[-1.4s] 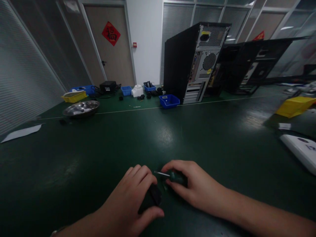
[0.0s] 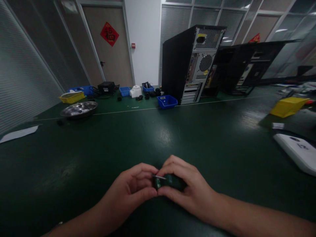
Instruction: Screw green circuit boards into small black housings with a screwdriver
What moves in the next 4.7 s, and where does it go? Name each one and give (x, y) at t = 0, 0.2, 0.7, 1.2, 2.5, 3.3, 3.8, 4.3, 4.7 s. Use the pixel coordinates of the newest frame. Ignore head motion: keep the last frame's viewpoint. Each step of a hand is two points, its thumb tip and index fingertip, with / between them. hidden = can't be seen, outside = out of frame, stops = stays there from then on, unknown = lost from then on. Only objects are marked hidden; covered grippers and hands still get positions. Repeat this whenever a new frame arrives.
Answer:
green-handled screwdriver: (170, 180) (168, 186) (165, 188) (172, 179) (167, 177) stops
small black housing: (156, 182) (155, 180) (153, 181) (91, 129) (142, 171) (144, 173) (145, 172) (144, 172) (143, 167)
small green circuit board: (159, 184) (157, 189) hidden hidden (142, 171) (144, 172) (144, 170) (144, 170) (144, 166)
left hand: (159, 194)/(160, 178) (161, 192)/(160, 174) (158, 194)/(159, 179) (88, 134)/(92, 125) (146, 174)/(152, 168) (146, 177)/(152, 170) (149, 174)/(153, 167) (148, 174)/(152, 167) (146, 167)/(142, 161)
right hand: (158, 192)/(158, 183) (157, 200)/(155, 186) (155, 201)/(152, 187) (165, 185)/(156, 175) (164, 183)/(149, 168) (162, 183)/(148, 167) (163, 181)/(149, 165) (162, 182)/(148, 167) (161, 184)/(147, 169)

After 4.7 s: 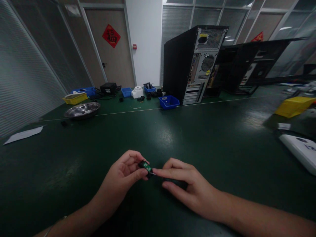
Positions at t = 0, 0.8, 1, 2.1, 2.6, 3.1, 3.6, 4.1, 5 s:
green-handled screwdriver: (169, 180) (170, 177) (170, 176) (171, 172) (171, 174) (169, 190) (169, 189) (173, 183) (170, 189)
small black housing: (146, 168) (146, 169) (146, 171) (154, 204) (147, 201) (153, 199) (155, 196) (157, 189) (156, 184)
small green circuit board: (147, 167) (145, 169) hidden hidden (162, 193) (164, 196) (163, 195) (162, 188) (157, 183)
left hand: (149, 168)/(145, 162) (147, 173)/(155, 165) (146, 172)/(154, 166) (156, 208)/(165, 210) (163, 212)/(152, 191) (153, 208)/(154, 198) (153, 208)/(156, 199) (155, 204)/(162, 181) (169, 195)/(168, 184)
right hand: (164, 185)/(150, 170) (167, 182)/(152, 168) (167, 182)/(152, 168) (168, 176)/(156, 163) (167, 183)/(156, 166) (166, 205)/(162, 195) (166, 207)/(163, 194) (162, 199)/(161, 186) (162, 204)/(158, 190)

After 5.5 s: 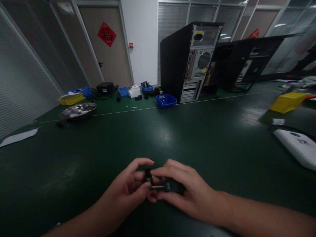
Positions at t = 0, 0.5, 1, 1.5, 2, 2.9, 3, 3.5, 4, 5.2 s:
green-handled screwdriver: (168, 187) (172, 179) (172, 179) (168, 172) (166, 177) (167, 179) stops
small black housing: (149, 178) (62, 137) (65, 135) (135, 163) (142, 174) (143, 177) (143, 177) (143, 176) (144, 176) (147, 168)
small green circuit board: (149, 180) (143, 173) (138, 168) (133, 164) (142, 173) (142, 177) (142, 176) (142, 175) (143, 175) (147, 167)
left hand: (157, 183)/(157, 167) (63, 137)/(76, 138) (68, 134)/(71, 134) (141, 166)/(143, 158) (145, 179)/(153, 173) (144, 181)/(154, 176) (144, 181)/(153, 176) (144, 180)/(153, 177) (145, 179)/(151, 184) (146, 169)/(152, 159)
right hand: (160, 199)/(151, 179) (163, 189)/(155, 177) (163, 189)/(156, 178) (165, 180)/(154, 164) (165, 181)/(150, 169) (163, 183)/(149, 174) (163, 183)/(150, 174) (162, 183)/(149, 173) (163, 184)/(149, 174) (163, 190)/(150, 176)

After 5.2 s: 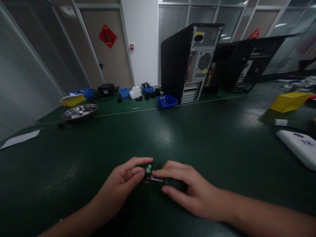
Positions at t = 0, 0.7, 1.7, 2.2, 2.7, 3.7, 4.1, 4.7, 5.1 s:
green-handled screwdriver: (167, 182) (168, 175) (167, 174) (168, 175) (170, 170) (169, 170) (169, 170) (173, 183) (178, 199)
small black housing: (149, 170) (144, 172) (143, 172) (143, 171) (153, 187) (152, 197) (150, 189) (148, 188) (147, 182)
small green circuit board: (149, 169) (144, 170) (143, 171) (148, 179) (153, 187) (152, 197) (156, 189) (156, 189) hidden
left hand: (147, 171)/(154, 161) (147, 176)/(153, 166) (146, 174)/(150, 168) (147, 174)/(149, 167) (148, 199)/(163, 179) (148, 201)/(161, 188) (146, 182)/(150, 186) (150, 201)/(156, 184) (146, 193)/(157, 176)
right hand: (165, 192)/(152, 178) (165, 182)/(153, 171) (162, 180)/(152, 171) (164, 180)/(153, 172) (166, 174)/(157, 165) (166, 175)/(157, 168) (166, 175)/(156, 168) (167, 192)/(163, 190) (176, 212)/(169, 211)

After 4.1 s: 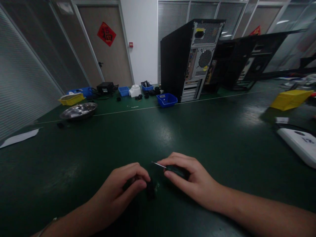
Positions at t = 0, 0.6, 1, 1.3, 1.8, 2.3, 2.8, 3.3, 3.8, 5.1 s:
green-handled screwdriver: (169, 169) (173, 181) (178, 197) (175, 187) (170, 183) (171, 177) (171, 176) (172, 178) (172, 177) (170, 176)
small black housing: (150, 188) (148, 186) (147, 181) (149, 179) (154, 183) (156, 182) (150, 176) (75, 135) (58, 137) (144, 173)
small green circuit board: (157, 188) (157, 188) hidden hidden hidden (159, 189) (149, 176) hidden hidden (143, 172)
left hand: (146, 180)/(150, 184) (150, 199)/(157, 183) (146, 191)/(157, 175) (148, 191)/(158, 174) (158, 198)/(163, 173) (159, 195)/(167, 181) (151, 180)/(157, 170) (76, 129)/(79, 125) (63, 126)/(63, 125) (149, 177)/(155, 169)
right hand: (166, 173)/(156, 166) (167, 190)/(164, 189) (176, 210)/(169, 209) (174, 194)/(166, 193) (165, 190)/(161, 192) (161, 183)/(160, 179) (163, 184)/(160, 181) (166, 186)/(162, 185) (166, 188)/(161, 186) (167, 182)/(152, 171)

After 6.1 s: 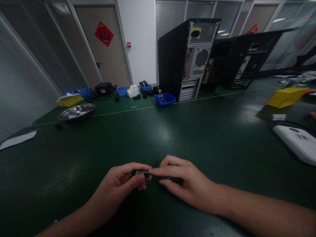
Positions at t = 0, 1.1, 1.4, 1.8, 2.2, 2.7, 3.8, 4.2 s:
green-handled screwdriver: (166, 178) (164, 180) (164, 181) (165, 175) (165, 175) (165, 175) (166, 169) (167, 169)
small black housing: (142, 174) (142, 178) (142, 171) (141, 170) (141, 171) (142, 172) (147, 188) (145, 188)
small green circuit board: (141, 173) (142, 178) (141, 175) (139, 169) (140, 171) (141, 171) (147, 186) (146, 187)
left hand: (147, 174)/(153, 170) (148, 181)/(147, 165) (147, 179)/(146, 168) (144, 172)/(148, 166) (143, 174)/(149, 167) (143, 175)/(149, 167) (146, 187)/(156, 187) (152, 209)/(150, 183)
right hand: (163, 183)/(147, 172) (163, 190)/(147, 174) (164, 191)/(148, 178) (164, 184)/(150, 171) (165, 181)/(150, 172) (163, 181)/(149, 170) (164, 175)/(152, 165) (164, 176)/(152, 165)

